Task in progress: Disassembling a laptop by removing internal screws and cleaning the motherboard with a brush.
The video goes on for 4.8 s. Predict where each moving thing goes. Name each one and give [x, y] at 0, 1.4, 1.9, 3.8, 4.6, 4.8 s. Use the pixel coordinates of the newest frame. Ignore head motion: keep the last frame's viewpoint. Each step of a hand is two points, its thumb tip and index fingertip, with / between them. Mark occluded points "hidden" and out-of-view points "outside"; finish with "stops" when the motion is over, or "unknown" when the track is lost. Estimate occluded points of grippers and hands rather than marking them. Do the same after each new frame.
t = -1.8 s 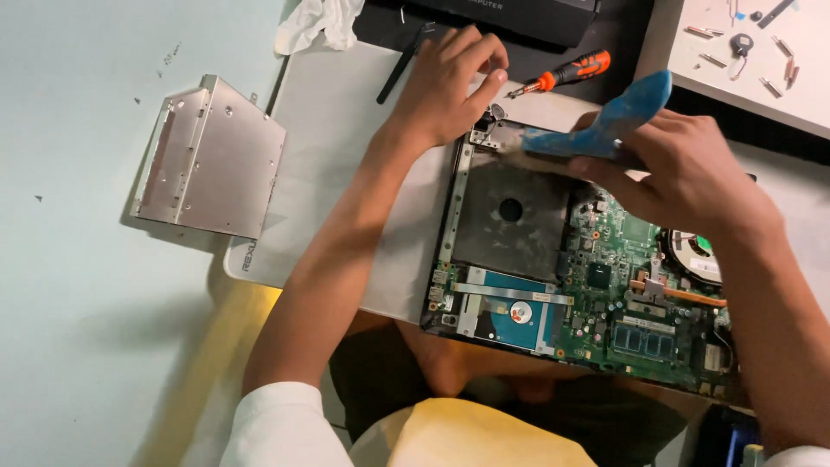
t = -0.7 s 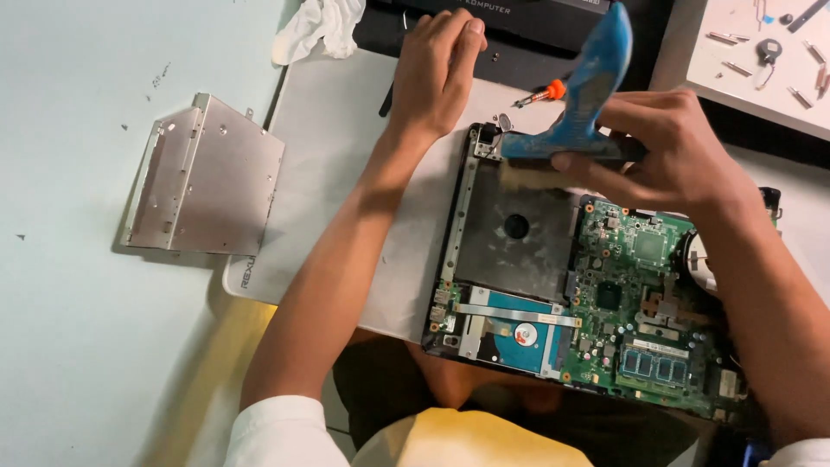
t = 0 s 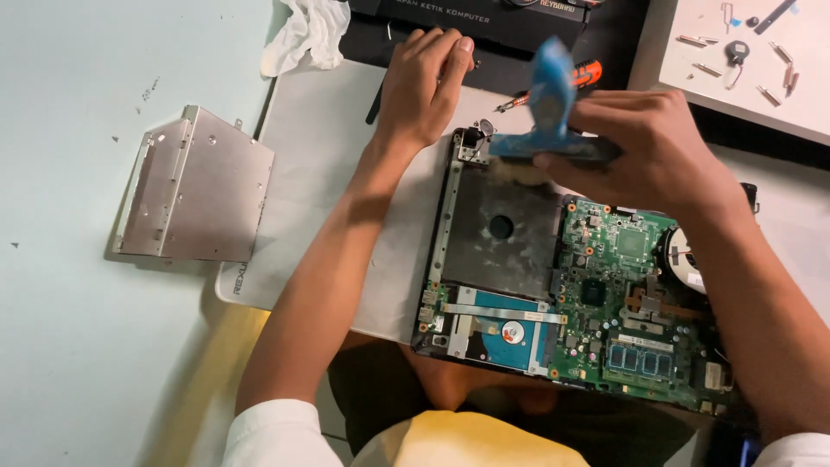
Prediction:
blue-handled paintbrush: [550, 132] [514, 153] [507, 150] [786, 40] [772, 105] [703, 149]
small round laptop speaker: [485, 127] hidden hidden [496, 142] [480, 126] [480, 126]
left hand: [467, 46]/[468, 72] [464, 45]/[462, 74] [463, 45]/[461, 72] [540, 158]/[510, 156] [525, 112]/[466, 114] [562, 172]/[557, 116]
right hand: [550, 157]/[559, 143] [547, 169]/[538, 140] [535, 163]/[529, 133] outside/[819, 43] [751, 117]/[804, 91] [703, 184]/[743, 144]

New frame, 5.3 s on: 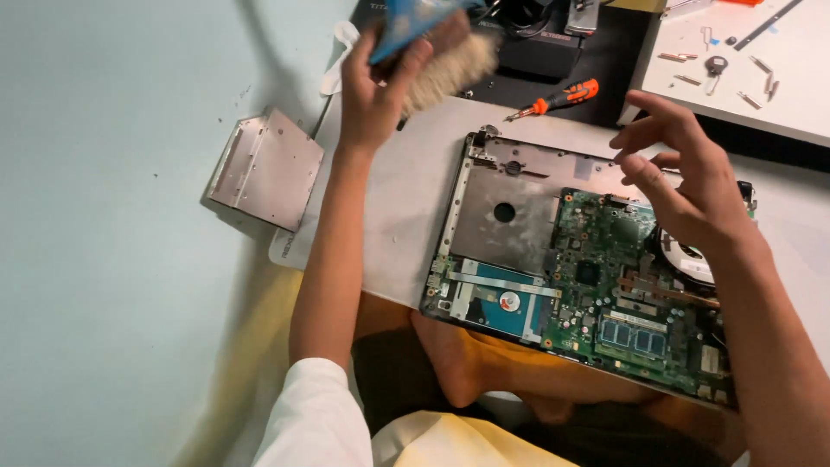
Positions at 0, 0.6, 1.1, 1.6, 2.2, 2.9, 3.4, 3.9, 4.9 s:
blue-handled paintbrush: [421, 29] [351, 46] stops
orange and black screwdriver: [559, 100] [559, 100] [559, 100] [553, 109] [606, 107] [580, 104] [577, 105] [574, 106] [568, 114]
small round laptop speaker: [490, 131] [490, 131] [490, 131] [490, 131] [504, 126] [509, 149] stops
left hand: [423, 52]/[413, 26] [375, 61]/[317, 21] [447, 79]/[442, 39] [476, 86]/[474, 86] [496, 123]/[491, 124] [498, 150]/[498, 151] [506, 153]/[502, 145] [504, 155]/[502, 149] [501, 138]/[505, 134]
right hand: [625, 164]/[632, 99] [604, 169]/[608, 120] [602, 154]/[603, 119] [540, 115]/[536, 92] [584, 98]/[587, 84] [579, 104]/[574, 91] [578, 103]/[571, 94] [577, 106]/[570, 95] [566, 116]/[561, 102]

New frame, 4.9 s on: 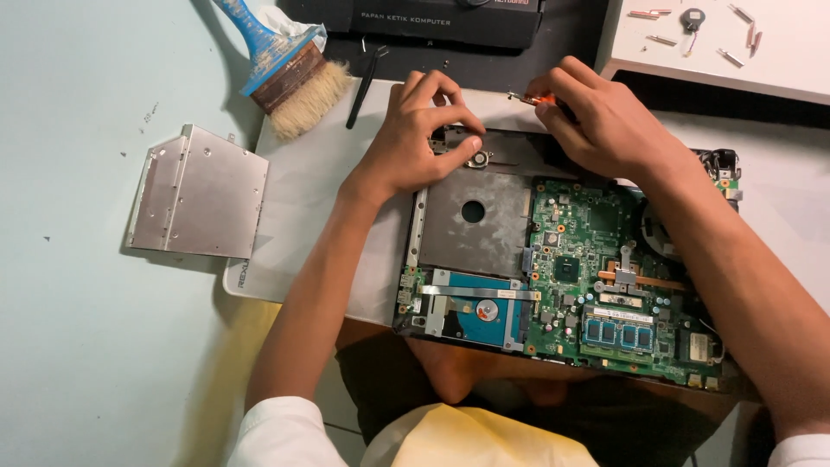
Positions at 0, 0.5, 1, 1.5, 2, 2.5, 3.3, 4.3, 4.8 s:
orange and black screwdriver: [546, 101] [537, 116] [539, 117] [538, 118] [540, 120] [539, 123] [537, 120] [586, 80] [568, 122]
left hand: [472, 145]/[476, 140] [497, 130]/[499, 116] [492, 127]/[490, 122] [489, 129]/[494, 105] [490, 128]/[488, 125] [491, 130]/[490, 127] [488, 126]/[487, 124] [480, 119]/[483, 111] [491, 160]/[488, 156]
right hand: [543, 111]/[536, 94] [533, 126]/[525, 112] [534, 128]/[528, 112] [535, 129]/[527, 115] [535, 131]/[527, 116] [536, 131]/[524, 118] [531, 124]/[513, 115] [573, 88]/[610, 14] [552, 112]/[567, 86]

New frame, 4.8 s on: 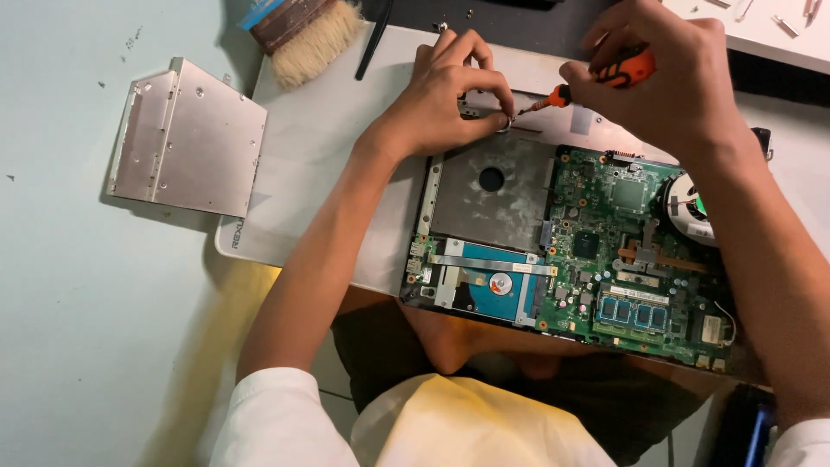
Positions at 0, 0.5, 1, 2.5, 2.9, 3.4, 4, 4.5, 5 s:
orange and black screwdriver: [594, 83] [588, 86] [573, 87] [541, 42] [533, 57] [555, 51] [554, 67] [545, 61] [545, 58]
left hand: [502, 122]/[500, 117] [502, 121]/[502, 117] [501, 123]/[502, 118] [521, 102]/[530, 64] [525, 108]/[534, 47] [530, 108]/[540, 76] [535, 109]/[529, 86] [528, 108]/[536, 76] [525, 92]/[533, 83]
right hand: [574, 72]/[595, 42] [569, 74]/[588, 47] [544, 85]/[556, 43] [527, 41]/[530, 16] [518, 56]/[538, 41] [519, 51]/[576, 30] [502, 55]/[588, 61] [511, 42]/[594, 73] [517, 63]/[564, 34]

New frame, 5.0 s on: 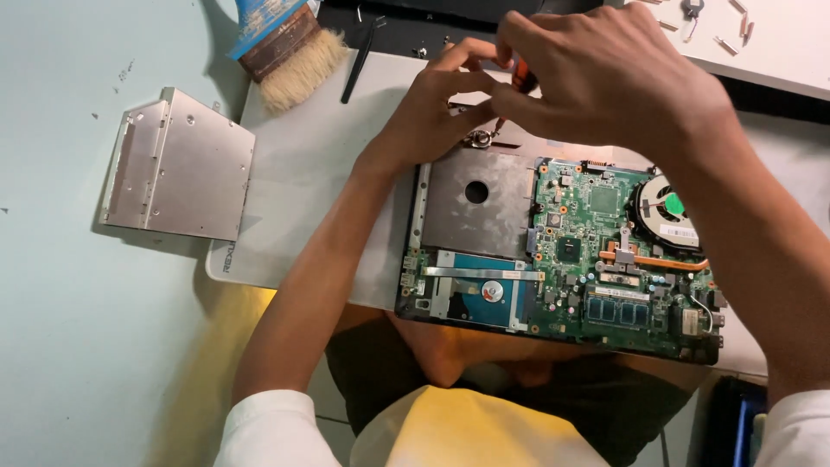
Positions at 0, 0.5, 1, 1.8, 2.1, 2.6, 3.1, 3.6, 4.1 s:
orange and black screwdriver: [519, 80] [516, 71] [522, 88] [528, 87] [523, 88] [521, 82] [521, 86] [516, 83] [536, 87]
left hand: [500, 111]/[508, 103] [505, 100]/[518, 98] [498, 119]/[502, 98] [470, 142]/[481, 105] [463, 133]/[481, 102] [464, 137]/[484, 101] [462, 133]/[478, 100] [469, 129]/[486, 102] [473, 124]/[486, 120]
right hand: [493, 84]/[534, 59] [506, 84]/[551, 52] [539, 99]/[533, 81] [518, 107]/[547, 67] [533, 102]/[536, 79] [515, 110]/[524, 78] [525, 109]/[523, 80] [523, 117]/[524, 91] [540, 111]/[530, 82]

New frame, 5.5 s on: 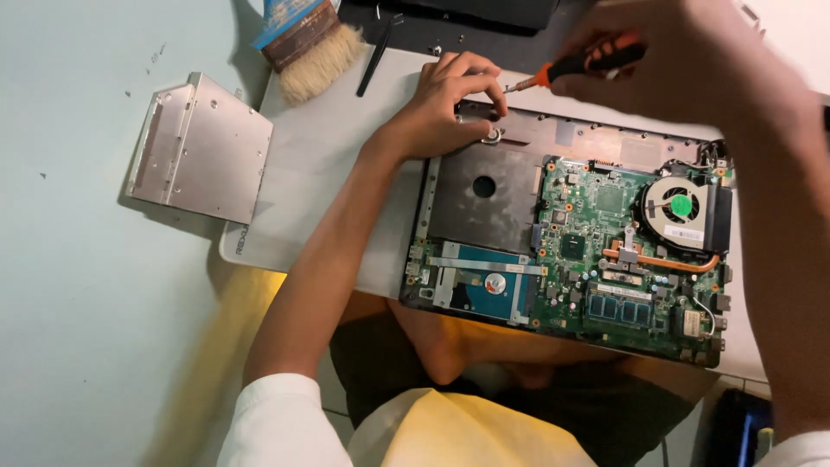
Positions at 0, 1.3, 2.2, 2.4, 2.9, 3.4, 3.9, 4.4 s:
orange and black screwdriver: [581, 64] [572, 123] [571, 124] [569, 125] [572, 123] [564, 106] [532, 94] [527, 90]
left hand: [485, 129]/[495, 118] [506, 130]/[498, 122] [508, 134]/[499, 127] [507, 135]/[500, 129] [506, 132]/[499, 120] [480, 133]/[488, 106] stops
right hand: [573, 86]/[576, 42] [557, 142]/[561, 113] [559, 139]/[555, 118] [560, 138]/[554, 122] [556, 149]/[580, 103] [553, 118]/[556, 99] [530, 103]/[527, 82] [522, 98]/[522, 78]

